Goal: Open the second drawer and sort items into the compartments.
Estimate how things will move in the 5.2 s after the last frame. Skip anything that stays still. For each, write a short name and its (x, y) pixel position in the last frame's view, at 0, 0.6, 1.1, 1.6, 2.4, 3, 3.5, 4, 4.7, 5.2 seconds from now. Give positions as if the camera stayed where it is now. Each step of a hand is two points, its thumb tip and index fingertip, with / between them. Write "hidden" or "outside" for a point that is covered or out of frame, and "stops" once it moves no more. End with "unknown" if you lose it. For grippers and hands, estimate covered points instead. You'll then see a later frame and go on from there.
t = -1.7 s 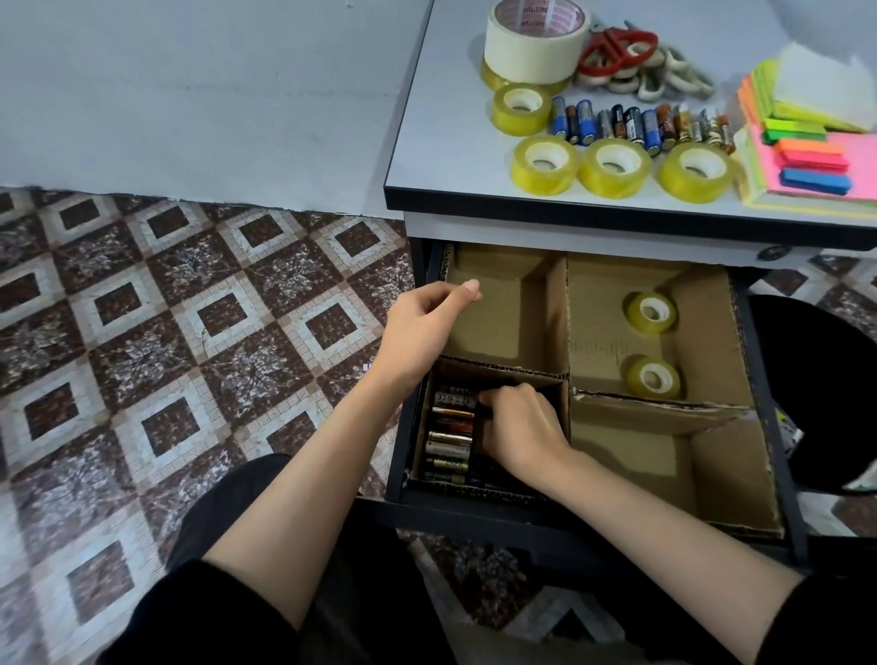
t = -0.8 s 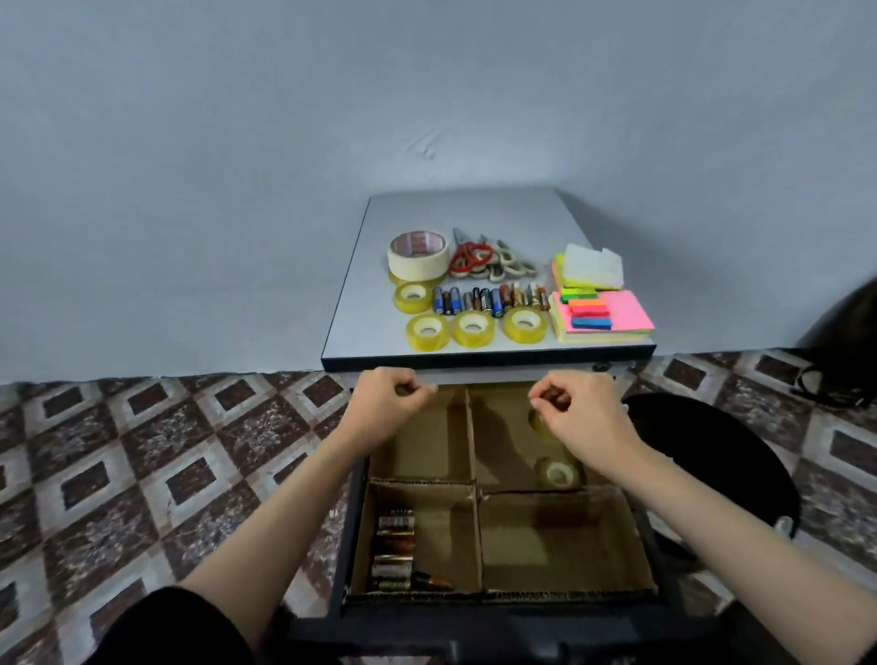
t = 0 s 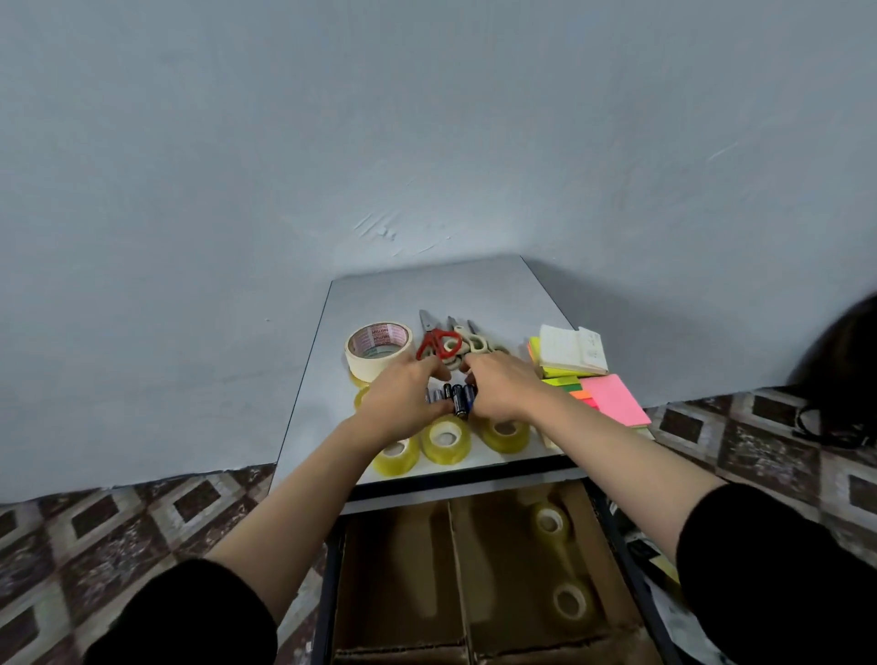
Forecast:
black battery with white lettering: (458, 399) (458, 399) (461, 393) (468, 389) (426, 580) outside outside outside stops
blue and silver battery: (469, 395) (494, 366) (511, 381) (508, 393) (484, 529) (484, 616) (484, 603) outside hidden hidden
left hand: (453, 398)/(448, 368) (469, 407)/(462, 368) (468, 409)/(468, 362) (476, 408)/(474, 368) (426, 628)/(441, 542) outside outside (399, 628)/(400, 627) (384, 621)/(379, 608) (383, 611)/(388, 594)
right hand: (475, 395)/(465, 369) (490, 383)/(486, 339) (503, 397)/(499, 355) (500, 410)/(491, 376) (475, 522)/(471, 516) (481, 626)/(479, 593) (480, 616)/(475, 583) outside outside outside

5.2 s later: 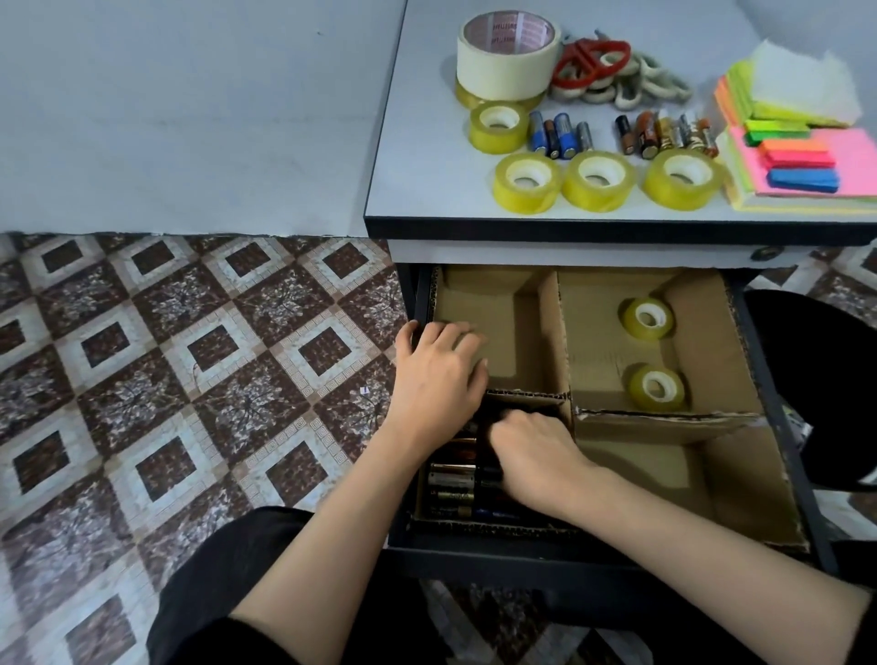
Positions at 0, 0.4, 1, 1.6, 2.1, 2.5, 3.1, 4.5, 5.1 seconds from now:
blue battery: (537, 132) (537, 132) (537, 132) (537, 132) (536, 130) (536, 129) (591, 115) (503, 454) (508, 460)
shiny silver and gold battery: (691, 130) (691, 130) (691, 130) (691, 130) (688, 130) (696, 122) (745, 74) (604, 366) (607, 362)
left hand: (480, 360)/(478, 349) (475, 360)/(478, 355) (538, 159)/(544, 143) (532, 111)/(548, 97) (548, 143)/(557, 105) (542, 140)/(561, 98) (598, 138)/(624, 92) (501, 450)/(522, 433) (523, 453)/(521, 435)
right hand: (509, 447)/(495, 442) (507, 422)/(494, 422) (748, 213)/(732, 208) (727, 114)/(686, 91) (709, 129)/(669, 109) (714, 126)/(667, 79) (688, 127)/(690, 74) (596, 377)/(583, 356) (591, 370)/(582, 349)

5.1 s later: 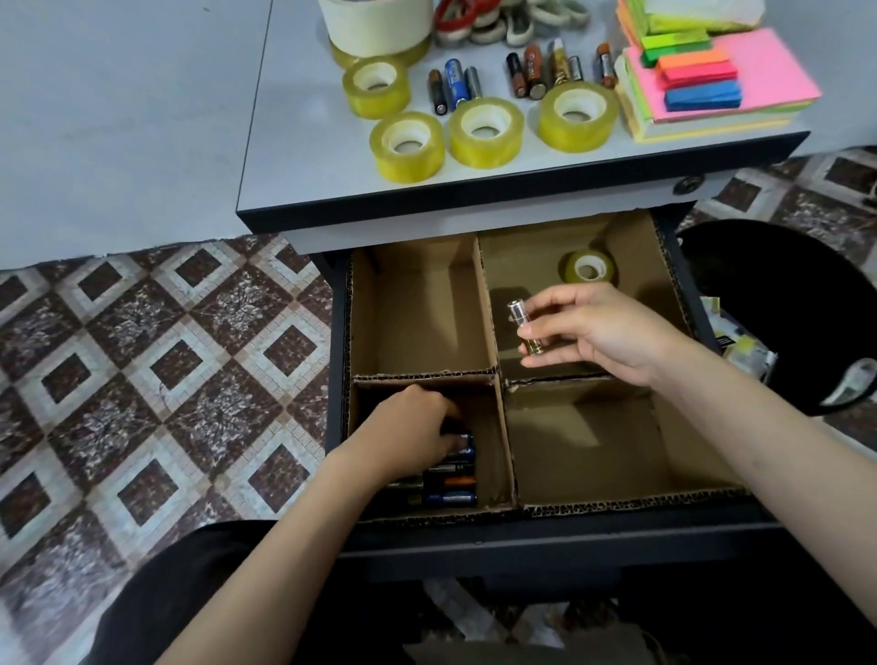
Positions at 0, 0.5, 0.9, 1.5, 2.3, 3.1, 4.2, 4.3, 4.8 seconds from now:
shiny silver and gold battery: (526, 329) (501, 354) (468, 387) (429, 428) (449, 428) stops
blue battery with white label: (456, 82) (456, 82) (456, 82) (456, 82) (456, 82) (456, 82) outside outside (446, 421)
orange-brown and black battery: (534, 70) (534, 70) (534, 70) (534, 70) (534, 70) (534, 70) outside outside (549, 355)
left hand: (467, 433)/(468, 413) (398, 304)/(407, 291) (411, 313)/(419, 302) (409, 314)/(417, 305) (410, 343)/(418, 336) (444, 37)/(440, 35) (454, 32)/outside (451, 11)/outside (446, 395)/(460, 388)
right hand: (516, 339)/(506, 318) (496, 367)/(480, 347) (455, 441)/(441, 440) (456, 422)/(446, 431) (537, 360)/(525, 364) outside outside outside (531, 344)/(519, 340)

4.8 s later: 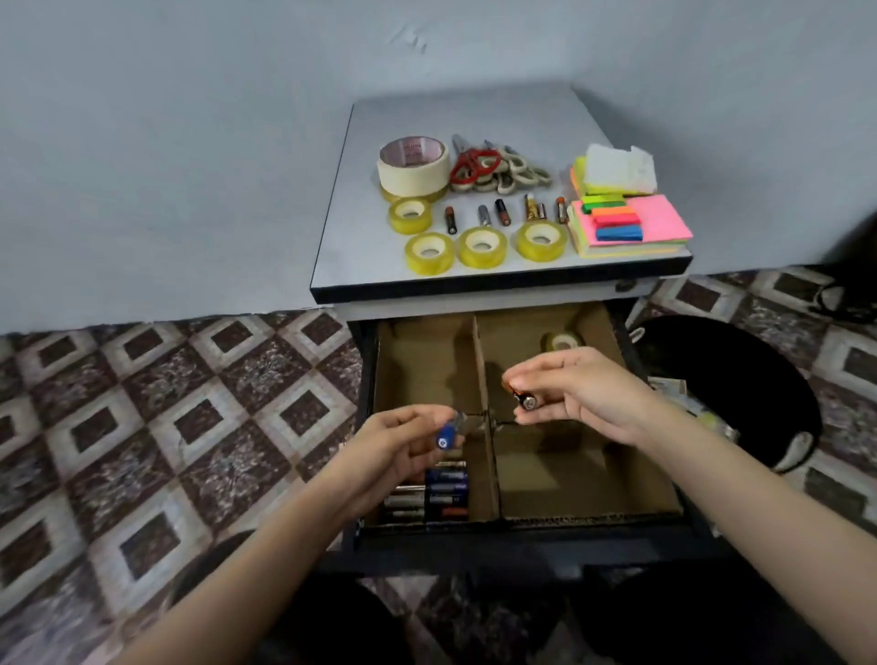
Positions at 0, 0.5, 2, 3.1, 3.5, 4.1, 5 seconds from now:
blue battery with white label: (447, 435) (433, 446) (446, 455) stops
orange-brown and black battery: (521, 394) (513, 390) (500, 393) (409, 517) (399, 522) stops
left hand: (448, 417)/(458, 415) (440, 455)/(441, 423) (416, 371)/(426, 363) (413, 353)/(418, 357) (415, 357)/(418, 363) (426, 371)/(431, 371) (472, 209)/(467, 199)
right hand: (508, 384)/(500, 383) (509, 392)/(499, 371) (504, 419)/(491, 392) (426, 515)/(419, 510) (418, 506)/(405, 507) (471, 401)/(469, 410) (546, 191)/(536, 181)

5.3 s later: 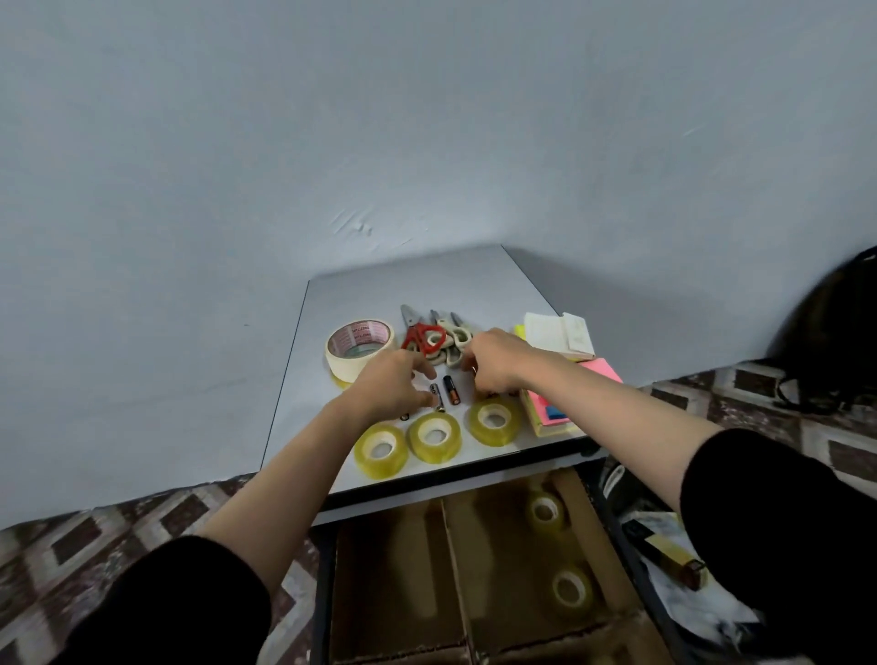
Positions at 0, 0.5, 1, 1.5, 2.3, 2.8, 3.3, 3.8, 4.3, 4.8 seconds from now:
slim grey battery: (437, 396) (430, 385) (417, 382) outside outside outside outside hidden hidden hidden
gold and white battery: (478, 378) (476, 369) (471, 485) outside outside outside stops
left hand: (438, 396)/(435, 370) (442, 404)/(439, 374) (421, 378)/(424, 360) outside outside/(347, 634) outside/(344, 634) outside/(352, 633) outside outside outside
right hand: (484, 380)/(470, 374) (475, 380)/(467, 366) (462, 388)/(456, 380) (450, 656)/(435, 644) outside outside outside (452, 647)/(446, 638) (459, 642)/(454, 632) (485, 602)/(483, 612)

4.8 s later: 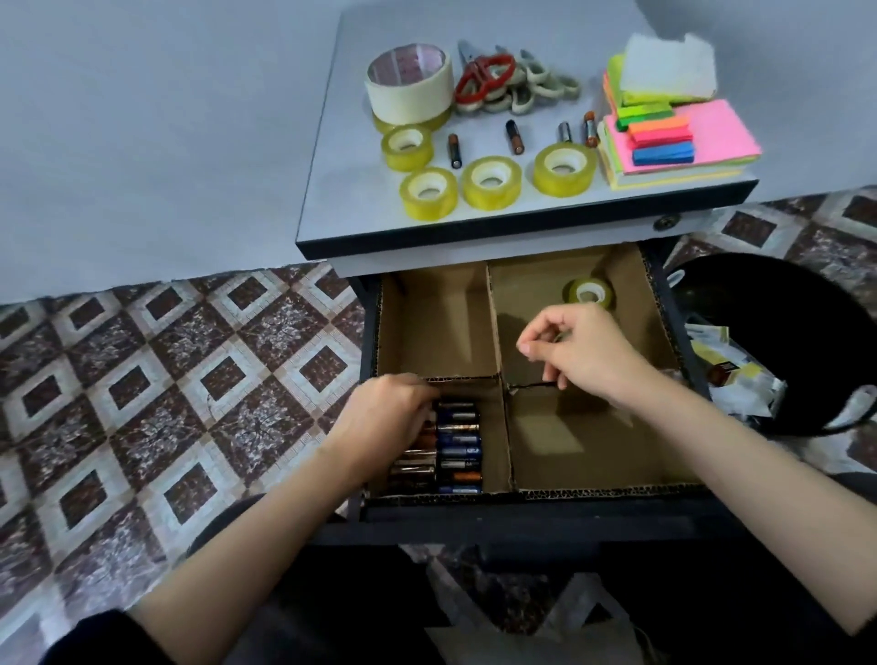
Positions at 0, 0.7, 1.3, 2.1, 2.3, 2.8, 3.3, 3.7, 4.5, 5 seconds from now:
slim black battery with copper end: (455, 151) (455, 151) (455, 151) (453, 111) (456, 147) (423, 440) (426, 446) hidden hidden hidden
orange and silver battery: (591, 129) (591, 129) (591, 129) (577, 76) (559, 65) (518, 372) (508, 342) (505, 337) (437, 444) hidden
left hand: (420, 406)/(430, 403) (416, 169)/(415, 167) (458, 140)/(461, 111) (467, 125)/(463, 83) (468, 174)/(463, 134) (430, 432)/(434, 415) (417, 444)/(439, 432) (408, 434)/(420, 440) (404, 319)/(409, 316) (409, 318)/(412, 318)
right hand: (522, 345)/(519, 350) (633, 98)/(623, 95) (607, 107)/(603, 91) (580, 69)/(553, 49) (546, 78)/(524, 49) (509, 355)/(494, 344) (501, 349)/(494, 322) (497, 348)/(495, 332) (435, 444)/(426, 441) (432, 445)/(411, 434)

